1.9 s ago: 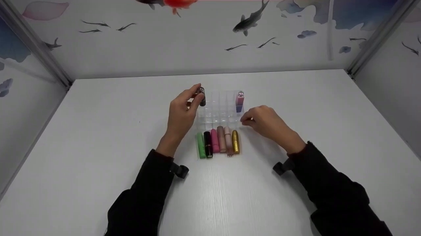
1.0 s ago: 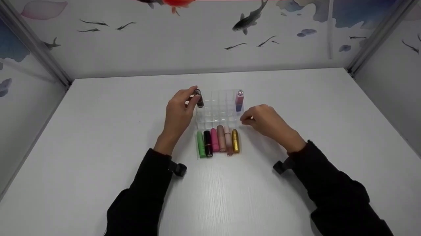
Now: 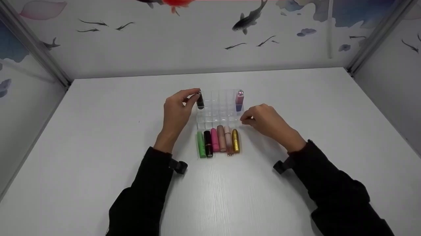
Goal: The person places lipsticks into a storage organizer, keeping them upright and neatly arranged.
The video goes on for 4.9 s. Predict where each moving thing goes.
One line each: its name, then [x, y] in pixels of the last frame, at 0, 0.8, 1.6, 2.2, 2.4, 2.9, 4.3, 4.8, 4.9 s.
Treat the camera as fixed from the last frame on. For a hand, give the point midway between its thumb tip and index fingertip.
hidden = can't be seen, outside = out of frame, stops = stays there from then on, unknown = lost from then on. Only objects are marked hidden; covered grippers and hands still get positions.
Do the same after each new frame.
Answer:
left hand: [203, 95] [204, 97] [204, 98] [206, 120] [205, 124] stops

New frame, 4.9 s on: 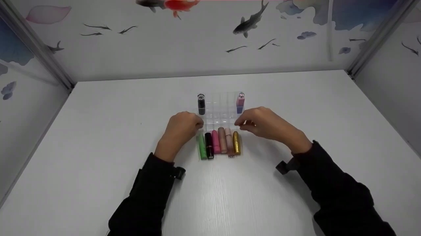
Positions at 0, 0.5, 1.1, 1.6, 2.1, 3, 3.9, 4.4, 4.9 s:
gold lipstick: [237, 143] [237, 143] [242, 144] [242, 143] [241, 125] [234, 119] [230, 116] stops
left hand: [205, 126] [206, 127] [206, 126] [206, 126] [207, 120] [234, 124] [228, 122] stops
right hand: [242, 129] [239, 141] [242, 143] [244, 140] [245, 127] [241, 121] [242, 116] stops

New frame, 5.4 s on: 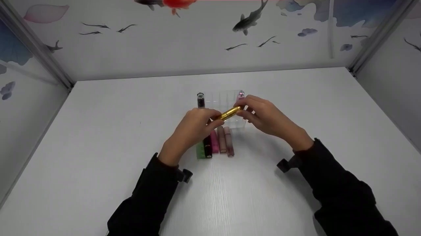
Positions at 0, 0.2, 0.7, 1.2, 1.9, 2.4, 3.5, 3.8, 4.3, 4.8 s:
gold lipstick: [230, 113] [231, 112] [232, 114] [232, 117] [230, 120] [231, 102] [234, 97] [233, 100] stops
left hand: [226, 123] [228, 123] [233, 131] [235, 134] [234, 135] [227, 125] [206, 124] stops
right hand: [239, 113] [239, 112] [238, 111] [234, 112] [232, 115] [235, 96] [237, 94] [236, 97] [235, 98] [246, 86]

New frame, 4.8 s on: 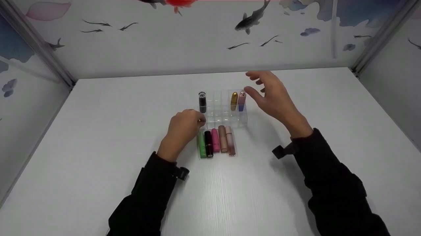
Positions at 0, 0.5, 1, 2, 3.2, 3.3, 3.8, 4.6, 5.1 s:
green lipstick: [202, 144] [202, 144] [202, 144] [202, 144] [202, 147] [202, 147] [201, 148] [212, 137] [225, 119]
left hand: [207, 123] [208, 123] [207, 124] [207, 124] [203, 138] [202, 138] [200, 138] [208, 129] [218, 114]
right hand: [248, 85] [250, 105] [248, 124] stops

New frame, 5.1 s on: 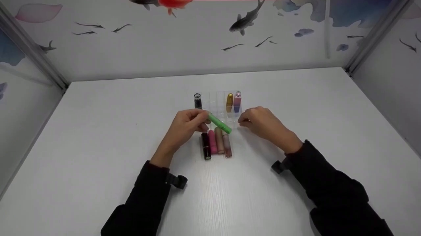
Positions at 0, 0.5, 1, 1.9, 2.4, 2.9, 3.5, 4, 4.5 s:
green lipstick: [219, 123] [220, 114] [221, 113] [220, 117] [220, 115] [219, 116] [217, 119] stops
left hand: [213, 116] [212, 110] [213, 109] [215, 109] [215, 108] [215, 107] [217, 107] stops
right hand: [242, 124] [239, 114] [232, 123] [228, 132] [229, 130] [229, 133] [225, 139] [223, 142] [224, 143]

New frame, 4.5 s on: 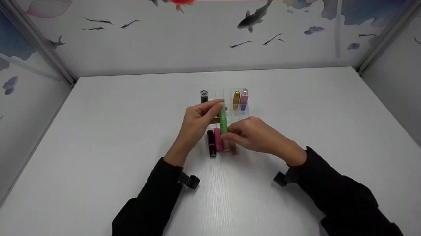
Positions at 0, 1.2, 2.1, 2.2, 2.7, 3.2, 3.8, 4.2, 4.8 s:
green lipstick: [224, 119] [222, 119] [217, 107] [216, 105] [214, 97] [213, 96] [212, 98] stops
left hand: [226, 105] [225, 105] [219, 100] [219, 98] [218, 92] [219, 91] [217, 91] stops
right hand: [230, 141] [249, 122] stops

